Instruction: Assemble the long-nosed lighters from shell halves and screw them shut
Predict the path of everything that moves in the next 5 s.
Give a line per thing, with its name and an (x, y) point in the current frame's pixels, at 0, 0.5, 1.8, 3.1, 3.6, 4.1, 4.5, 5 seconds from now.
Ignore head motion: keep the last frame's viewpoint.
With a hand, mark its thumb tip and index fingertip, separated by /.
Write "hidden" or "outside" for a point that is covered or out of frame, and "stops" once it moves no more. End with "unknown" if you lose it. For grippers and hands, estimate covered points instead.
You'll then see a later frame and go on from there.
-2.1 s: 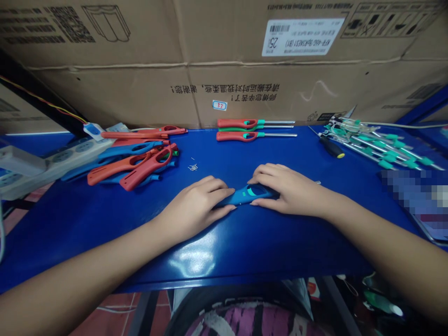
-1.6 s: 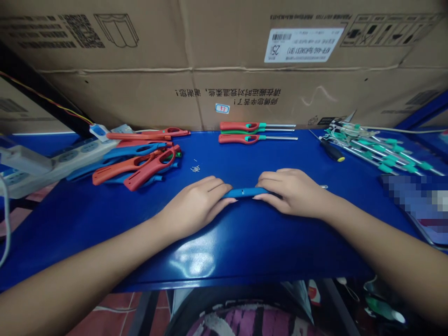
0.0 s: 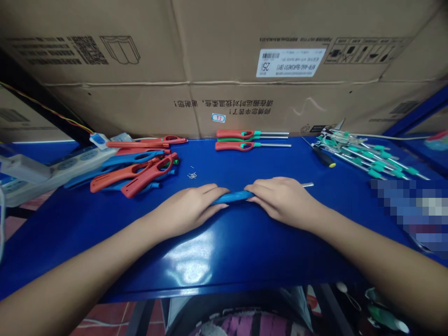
blue long-nosed lighter: (239, 196) (233, 178) (241, 196) (253, 195) (251, 199) (249, 199) (258, 204) (257, 205)
black and yellow screwdriver: (323, 157) (323, 157) (323, 157) hidden (207, 153) (208, 150) (274, 147) (262, 169)
small silver screw: hidden hidden hidden hidden hidden (181, 162) (233, 186) (230, 205)
left hand: (225, 206)/(231, 194) (212, 189)/(215, 177) (225, 205)/(229, 191) (228, 206)/(232, 193) (228, 214)/(232, 198) (229, 215)/(232, 199) (234, 221)/(242, 201) (236, 210)/(237, 202)
right hand: (252, 197)/(246, 191) (277, 177)/(274, 176) (258, 198)/(261, 197) unknown

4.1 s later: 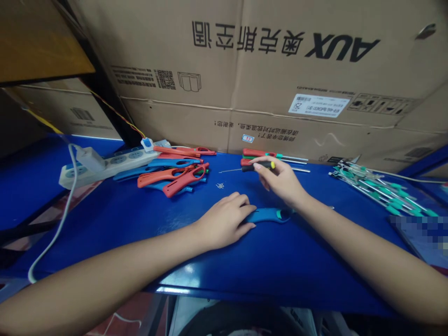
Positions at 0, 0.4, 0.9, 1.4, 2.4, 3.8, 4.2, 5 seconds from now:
blue long-nosed lighter: (273, 215) (283, 220) (286, 219) (289, 218) (284, 219) stops
black and yellow screwdriver: (258, 166) (314, 172) (303, 188) (305, 188) (319, 192) (319, 195) (325, 198) (321, 195)
small silver screw: (221, 172) (266, 200) (261, 216) (264, 217) (268, 233) (264, 232) stops
left hand: (255, 226)/(258, 212) (262, 232)/(268, 215) (266, 221)/(267, 215) (266, 224)/(270, 221) (269, 237)/(270, 238) (267, 236)/(266, 237) stops
right hand: (254, 164)/(251, 163) (320, 155)/(306, 166) (302, 172)/(291, 182) (301, 172)/(292, 183) (307, 181)/(299, 191) (308, 185)/(301, 193) (303, 193)/(300, 188) (290, 212)/(303, 170)

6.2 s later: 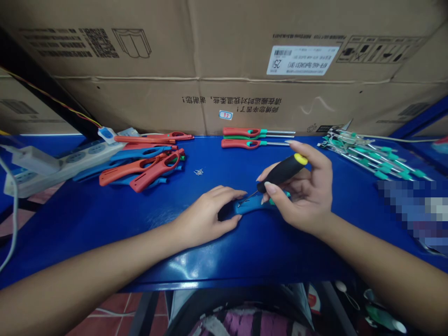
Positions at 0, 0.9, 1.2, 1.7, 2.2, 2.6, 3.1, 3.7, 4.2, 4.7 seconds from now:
black and yellow screwdriver: (282, 173) (281, 180) (281, 180) (281, 180) (274, 179) (252, 165) (253, 164) (254, 167) (260, 173) (257, 172)
left hand: (241, 216)/(250, 199) (240, 216)/(249, 198) (241, 216)/(249, 200) (240, 216)/(249, 199) (241, 216)/(249, 199) (240, 216)/(243, 210) stops
right hand: (267, 189)/(290, 144) (265, 197)/(293, 155) (264, 196)/(291, 155) (265, 197)/(293, 154) (259, 199)/(283, 153) (244, 185)/(239, 144) (241, 185)/(243, 140) (249, 181)/(241, 142) (249, 178)/(243, 152) (261, 169)/(241, 145)

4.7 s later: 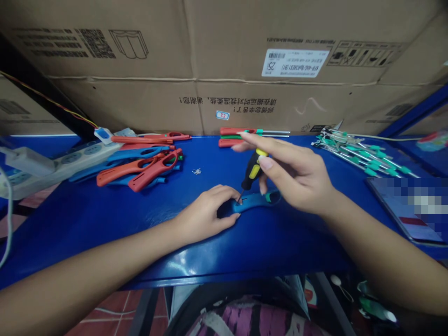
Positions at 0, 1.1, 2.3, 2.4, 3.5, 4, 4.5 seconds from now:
black and yellow screwdriver: (253, 169) (252, 169) (255, 171) (253, 171) (255, 171) (248, 172) (257, 178)
right hand: (258, 167)/(239, 144) (255, 168)/(239, 144) (260, 174)/(240, 147) (257, 172)/(240, 146) (245, 180)/(238, 148) (259, 170)/(236, 148) (249, 185)/(237, 160)

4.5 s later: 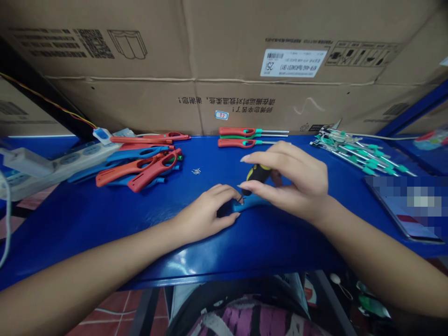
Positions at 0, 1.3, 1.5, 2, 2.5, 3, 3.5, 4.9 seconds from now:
blue long-nosed lighter: (256, 201) (256, 202) (251, 203) (264, 200) (268, 193) (245, 135) stops
black and yellow screwdriver: (255, 176) (241, 178) (238, 180) (282, 149) (331, 133) (320, 150) (312, 154) (307, 157)
left hand: (239, 213)/(244, 205) (239, 213)/(245, 204) (239, 213)/(243, 204) (236, 214)/(242, 203) (248, 198)/(248, 192) (231, 140)/(232, 138) (231, 141)/(235, 136) (228, 143)/(228, 137)
right hand: (248, 184)/(236, 159) (250, 183)/(224, 161) (244, 185)/(223, 168) (274, 158)/(277, 126) (318, 137)/(320, 129) (312, 151)/(309, 149) (306, 159)/(301, 157) (302, 162)/(295, 156)

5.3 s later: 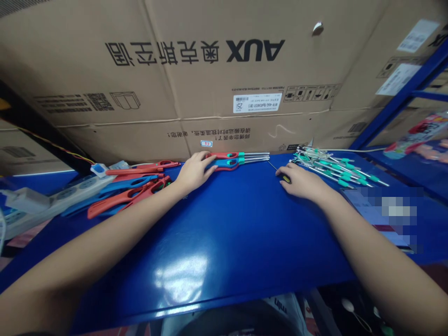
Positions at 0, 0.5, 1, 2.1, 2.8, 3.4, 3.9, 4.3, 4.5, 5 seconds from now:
black and yellow screwdriver: (284, 177) (285, 177) (299, 174) (301, 180) stops
blue lighter shell half: hidden hidden hidden (194, 202) (232, 202) (232, 197) (238, 232) (235, 227) (233, 223) (233, 223)
blue lighter shell half: hidden hidden hidden (194, 205) (232, 205) stops
left hand: (216, 166)/(216, 157) (216, 168)/(217, 159) (201, 180)/(202, 174) (185, 210)/(186, 211) (220, 217)/(222, 197) (215, 212)/(219, 196) (218, 214)/(219, 196) (220, 227)/(225, 214) (218, 221)/(224, 215) (218, 220)/(222, 215)
right hand: (282, 181)/(277, 176) (282, 182)/(277, 176) (298, 181)/(292, 174) (245, 200)/(237, 188) (251, 215)/(253, 212) (250, 193)/(248, 195) (250, 220)/(268, 218) (249, 217)/(243, 211) (248, 215)/(245, 213) (246, 215)/(244, 214)

